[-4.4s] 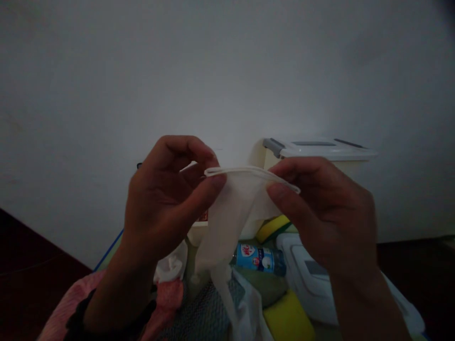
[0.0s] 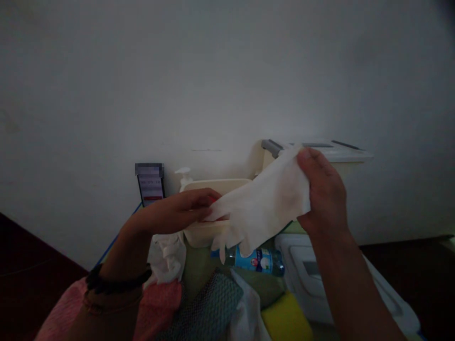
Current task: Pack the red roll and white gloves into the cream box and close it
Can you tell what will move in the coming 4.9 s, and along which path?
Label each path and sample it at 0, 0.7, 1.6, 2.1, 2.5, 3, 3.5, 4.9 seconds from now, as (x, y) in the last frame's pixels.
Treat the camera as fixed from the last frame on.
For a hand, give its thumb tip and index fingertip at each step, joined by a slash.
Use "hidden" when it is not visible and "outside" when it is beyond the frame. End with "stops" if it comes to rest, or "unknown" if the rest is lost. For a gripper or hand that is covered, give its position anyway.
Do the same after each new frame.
white rubber gloves: (262, 204) (261, 204) (249, 204) (251, 201) (258, 208) (239, 227) (241, 222) (248, 221)
left hand: (217, 213)/(227, 210) (222, 215)/(220, 226) (206, 223)/(221, 203) (207, 217)/(216, 200) (205, 218)/(211, 203) (229, 200)/(226, 200) (239, 194)/(229, 192) unknown
right hand: (302, 149)/(297, 157) (310, 145)/(305, 155) (294, 153)/(293, 159) (298, 151)/(297, 158) (288, 156)/(283, 163) (242, 208)/(241, 196) (251, 181)/(263, 184) (262, 182)/(269, 172)

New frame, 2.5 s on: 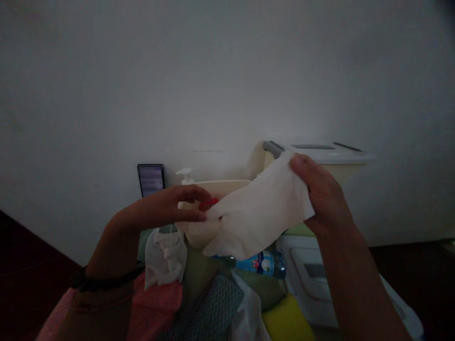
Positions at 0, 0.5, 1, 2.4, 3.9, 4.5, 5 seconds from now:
white rubber gloves: (259, 208) (241, 228) (243, 223) (251, 222) (263, 199) (233, 208) (224, 193)
left hand: (207, 218)/(212, 204) (231, 201)/(228, 200) (241, 194)/(231, 193) unknown
right hand: (290, 157)/(285, 164) (244, 209)/(244, 197) (253, 181)/(266, 185) (265, 183)/(272, 172) (311, 151)/(318, 149) (256, 184)/(252, 177) (230, 214)/(221, 210)

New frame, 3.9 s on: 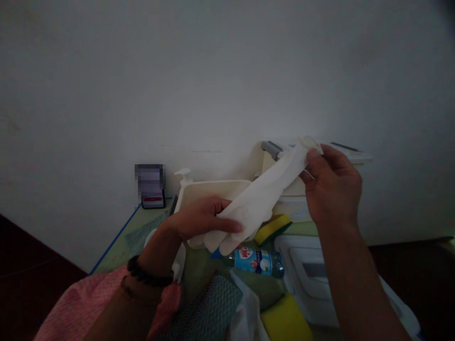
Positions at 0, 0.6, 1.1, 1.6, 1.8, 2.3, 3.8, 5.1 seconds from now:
white rubber gloves: (262, 199) (232, 208) (223, 193) (221, 191) (223, 191) (232, 206) (250, 197) (251, 197)
left hand: (244, 232)/(244, 229) (232, 193)/(242, 198) unknown
right hand: (310, 151)/(316, 149) (255, 184)/(251, 177) (229, 215)/(219, 210) (223, 224)/(216, 218) (231, 217)/(219, 217) (247, 186)/(245, 175) (266, 166)/(262, 169) (265, 167)/(265, 168)

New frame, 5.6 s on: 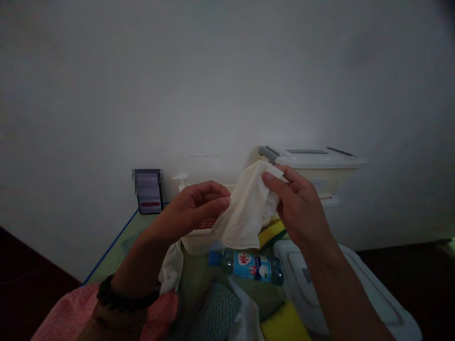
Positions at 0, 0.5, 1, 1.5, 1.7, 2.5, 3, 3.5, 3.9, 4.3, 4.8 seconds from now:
white rubber gloves: (248, 205) (247, 203) (248, 204) (247, 206) (245, 209) (241, 209) (243, 197) (246, 196) (246, 192) (243, 193) (245, 201)
left hand: (233, 203)/(230, 203) (231, 198)/(228, 198) (237, 206)/(229, 201) (234, 207)/(221, 196) (235, 206)/(235, 204) (240, 229)/(245, 208) (242, 213)/(252, 208) (247, 221)/(254, 220) (249, 216)/(244, 217) (247, 212)/(245, 218) (249, 237)/(251, 231)
right hand: (262, 173)/(261, 175) (261, 174)/(259, 176) (256, 178)/(254, 179) (256, 176)/(255, 178) (255, 177)/(253, 178) (250, 179)/(248, 180) (258, 173)/(256, 171) (262, 178)/(266, 173) (260, 173)/(263, 171) (247, 182)/(247, 172) (248, 178)/(247, 176)

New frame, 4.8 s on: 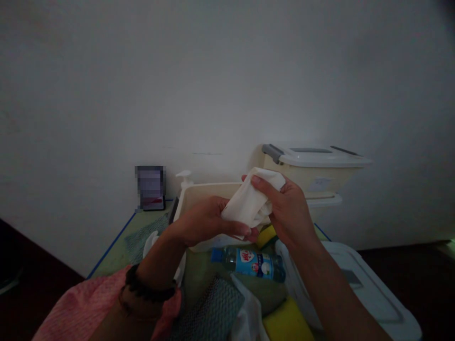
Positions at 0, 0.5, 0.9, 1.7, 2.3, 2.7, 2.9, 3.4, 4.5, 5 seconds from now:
white rubber gloves: (249, 199) (245, 190) (247, 193) (247, 189) (228, 201) (223, 207) (226, 207) (226, 203) (228, 199) (232, 189)
left hand: (253, 235)/(255, 229) (250, 217)/(251, 213) (249, 231)/(255, 218) (248, 223)/(254, 212) (230, 218)/(241, 205) (216, 218)/(234, 204) (224, 211)/(236, 212) (230, 214)/(238, 215) (232, 210)/(234, 216) (233, 202)/(226, 162)
right hand: (252, 177)/(251, 174) (252, 176)/(247, 183) (252, 179)/(250, 178) (247, 185)/(249, 180) (246, 209)/(221, 186) (239, 222)/(218, 194) (245, 211)/(219, 192) (238, 199)/(225, 182) (238, 194)/(240, 185) (246, 184)/(249, 178)

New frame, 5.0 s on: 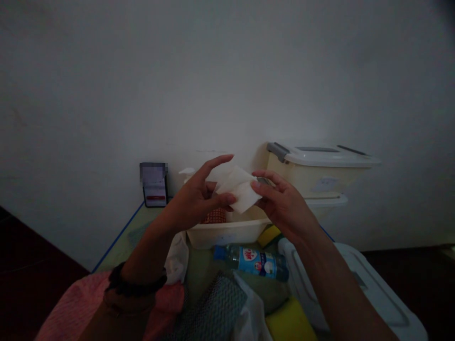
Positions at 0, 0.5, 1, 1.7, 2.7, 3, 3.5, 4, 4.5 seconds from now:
white rubber gloves: (237, 187) (233, 189) (227, 188) (228, 193) (242, 185) (241, 188) (240, 195) (238, 192) (237, 192)
left hand: (238, 200)/(231, 160) (230, 196)/(233, 175) (224, 195)/(221, 172) (220, 201)/(216, 181) (228, 215)/(231, 225) (216, 210)/(213, 219) (226, 189)/(233, 188) (228, 189)/(225, 174) (228, 194)/(230, 194)
right hand: (252, 182)/(254, 176) (239, 190)/(241, 180) (233, 193)/(237, 182) (231, 192)/(234, 185) (246, 182)/(249, 178) (243, 184)/(246, 181) (240, 190)/(240, 186) (243, 188)/(245, 179) (245, 184)/(245, 178)

